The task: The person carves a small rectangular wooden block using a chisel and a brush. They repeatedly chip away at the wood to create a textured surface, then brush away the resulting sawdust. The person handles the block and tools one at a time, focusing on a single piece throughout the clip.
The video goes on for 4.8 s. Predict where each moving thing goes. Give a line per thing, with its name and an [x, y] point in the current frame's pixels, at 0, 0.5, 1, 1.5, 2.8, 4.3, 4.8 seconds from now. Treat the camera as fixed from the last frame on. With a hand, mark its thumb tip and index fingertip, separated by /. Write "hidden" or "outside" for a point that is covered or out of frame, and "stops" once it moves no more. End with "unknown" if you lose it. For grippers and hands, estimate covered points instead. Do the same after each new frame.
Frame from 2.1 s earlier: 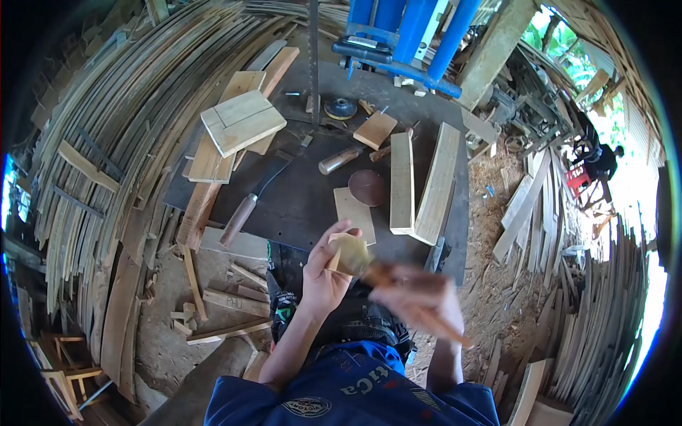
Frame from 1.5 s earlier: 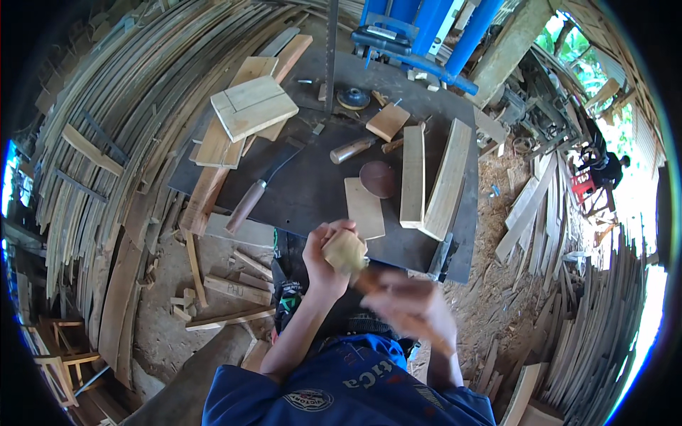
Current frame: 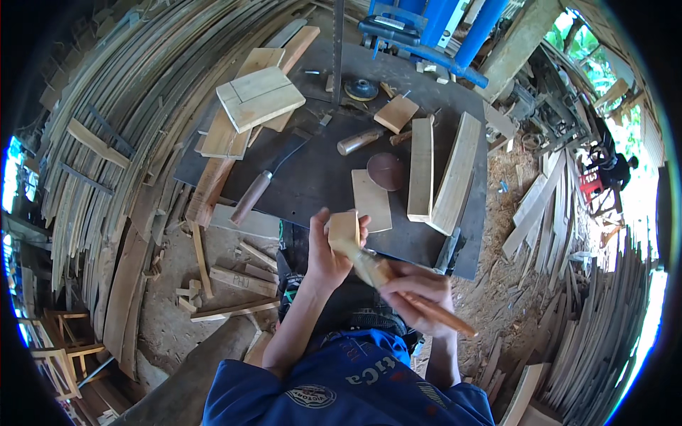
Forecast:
small wooden cube block: [343, 229] [361, 262] [358, 251] [352, 247] [353, 251] [360, 252] [362, 241]
wide paintbrush with orange handle: [389, 280] [442, 238] [404, 268] [378, 315] [417, 269] [416, 294] [456, 193]
left hand: [323, 209]/[352, 214] [352, 229]/[366, 238] [342, 224]/[359, 228] [339, 226]/[352, 223] [345, 220]/[360, 228] [357, 240]/[362, 233] [366, 251]/[359, 222]
right hand: [384, 295]/[384, 287] [431, 251]/[433, 242] [396, 291]/[395, 279] [381, 330]/[377, 321] [414, 272]/[423, 266] [404, 291]/[406, 292] [444, 224]/[444, 201]

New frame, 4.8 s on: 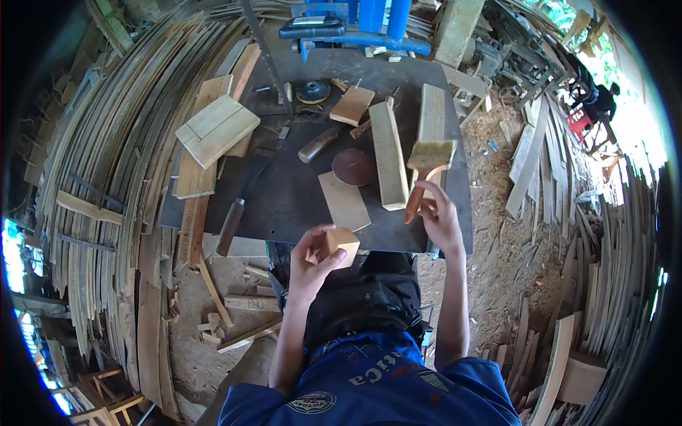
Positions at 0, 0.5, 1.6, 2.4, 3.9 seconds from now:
small wooden cube block: [341, 246] [317, 231] [287, 144] stops
wide paintbrush with orange handle: [426, 173] [424, 189] stops
long thick wooden block: [389, 155] [389, 155] [386, 149] [291, 240] [301, 219]
round reddish sandpaper disc: [353, 167] [353, 167] [353, 167] [325, 189] [345, 199]
left hand: [345, 255]/[333, 228] [323, 243]/[316, 215] [398, 186]/[381, 155] [235, 246]/[253, 241] [253, 228]/[242, 199]
right hand: [424, 207]/[418, 184] [425, 222]/[422, 207] [388, 253]/[390, 237] [329, 187]/[343, 169] [346, 189]/[334, 171]

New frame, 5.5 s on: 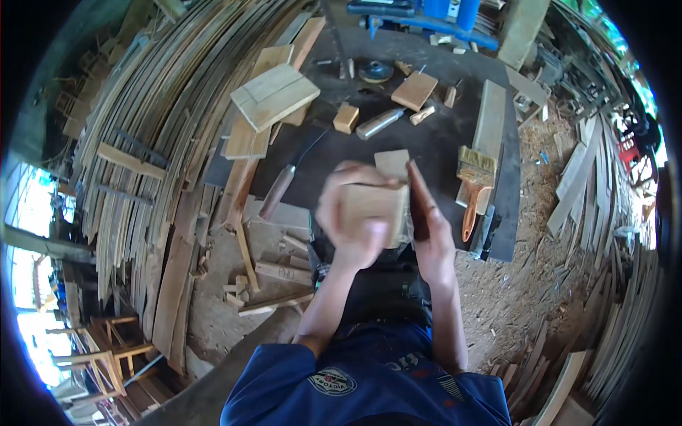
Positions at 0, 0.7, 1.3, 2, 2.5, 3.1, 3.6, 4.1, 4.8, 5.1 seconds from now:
long thick wooden block: [378, 214] [367, 208] [368, 231] [355, 212] [379, 226] [358, 218] [365, 224] [406, 235] [378, 220] [362, 221]
round reddish sandpaper disc: [416, 213] [403, 202] [414, 192] [389, 200] [415, 198] [404, 196] [378, 215] [435, 197] [388, 239] [374, 226]
left hand: [376, 218]/[368, 172] [334, 239]/[336, 195] [330, 272]/[319, 224] [309, 238]/[312, 209] [344, 258]/[335, 215] [315, 246]/[313, 212] [338, 254]/[331, 207] [396, 298]/[375, 248] [352, 265]/[332, 214] [324, 258]/[312, 216]
right hand: [438, 205]/[419, 169] [405, 245]/[394, 186] [407, 216]/[394, 188] [392, 236]/[379, 198] [431, 198]/[409, 190] [422, 198]/[406, 201] [417, 217]/[403, 213] [436, 208]/[420, 205] [393, 259]/[381, 236] [386, 252]/[375, 233]

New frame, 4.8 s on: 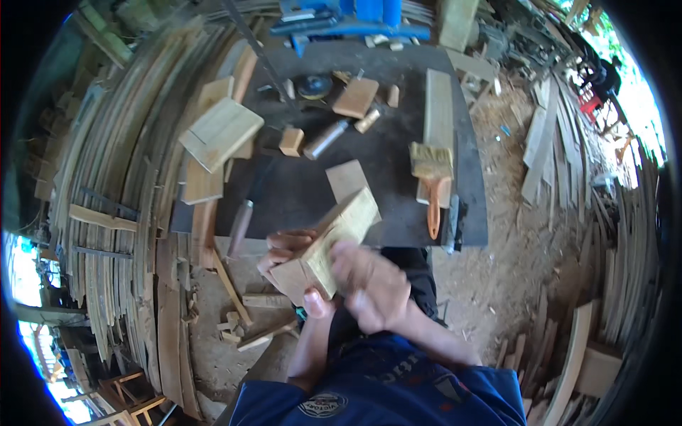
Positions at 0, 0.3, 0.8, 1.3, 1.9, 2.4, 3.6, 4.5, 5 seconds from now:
long thick wooden block: [330, 245] [317, 248] [342, 244] [333, 217] [348, 176] [358, 193] [310, 243] [310, 246] [305, 219]
round reddish sandpaper disc: [344, 261] [328, 251] [371, 200] [367, 194] [365, 154] [369, 157] [356, 213] [332, 228] [329, 223]
left hand: [313, 295]/[285, 248] [287, 292]/[269, 252] [351, 303]/[337, 224] [331, 269]/[330, 195] [337, 195]/[330, 136] [365, 218]/[358, 152] [278, 265]/[272, 232] [290, 264]/[280, 233] [259, 239]/[263, 214]
right hand: [355, 278]/[339, 258] [347, 273]/[332, 257] [376, 210]/[369, 191] [379, 205]/[361, 185] [388, 143]/[354, 138] [369, 148]/[363, 141] [319, 179]/[304, 157] [292, 208]/[261, 183] [294, 179]/[300, 159]

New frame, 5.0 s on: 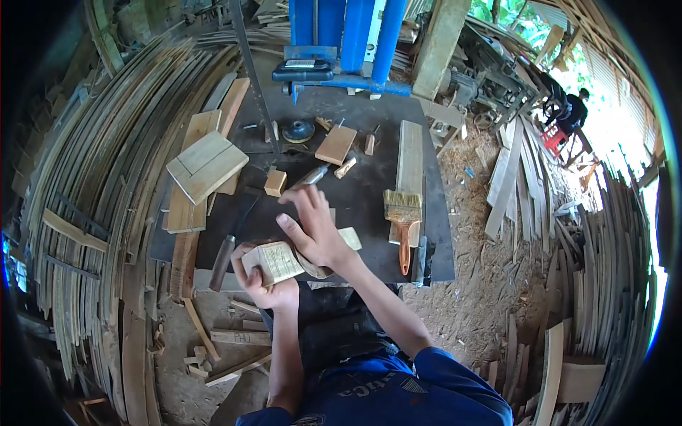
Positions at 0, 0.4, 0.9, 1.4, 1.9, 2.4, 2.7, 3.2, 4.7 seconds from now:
long thick wooden block: [290, 258] [280, 304] [264, 286] [291, 291] [311, 276] [278, 297] [285, 303] [292, 304] [306, 308]
round reddish sandpaper disc: [312, 262] [289, 275] [277, 271] [319, 262] [287, 306] [322, 259] [312, 279] [317, 272] [340, 240]
left hand: [247, 274]/[250, 252] [262, 323]/[243, 290] [246, 301]/[232, 273] [247, 334]/[239, 298] [253, 332]/[241, 309] [265, 329]/[225, 303] [274, 342]/[244, 313] [287, 345]/[254, 318] [298, 358]/[293, 326]
right hand: [282, 221]/[287, 203] [291, 258]/[289, 253] [287, 296]/[272, 252] [316, 298]/[299, 261] [305, 338]/[281, 277] [328, 280]/[314, 251] [332, 287]/[312, 262] [335, 288]/[311, 268] [344, 244]/[338, 224]

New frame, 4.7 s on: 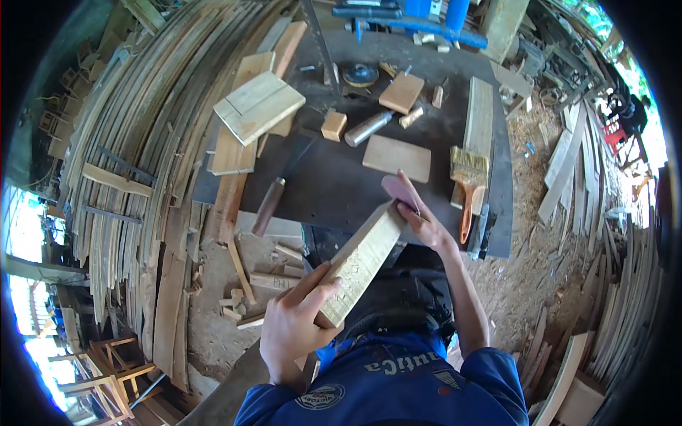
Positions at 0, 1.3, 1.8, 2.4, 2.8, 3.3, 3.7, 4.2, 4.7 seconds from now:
long thick wooden block: [357, 263] [374, 262] [373, 264] [372, 266] [384, 258] [376, 256] [372, 255] [378, 252] [377, 249]
round reddish sandpaper disc: [401, 194] [407, 212] [379, 241] [379, 235] [407, 203] [406, 209] [389, 231] [413, 198] [391, 215]
left hand: [337, 317]/[339, 282] [355, 315]/[350, 283] [360, 310]/[348, 279] [366, 313]/[343, 282] [374, 304]/[355, 277] [371, 302]/[349, 272] [367, 295]/[343, 266] [371, 294]/[348, 267] [381, 285]/[351, 259]
right hand: [405, 198]/[400, 176] [405, 236]/[390, 213] [395, 249]/[376, 229] [394, 238]/[374, 220] [402, 224]/[388, 205] [407, 230]/[390, 222] [401, 254]/[378, 236] [407, 231]/[395, 215] [402, 225]/[385, 215]

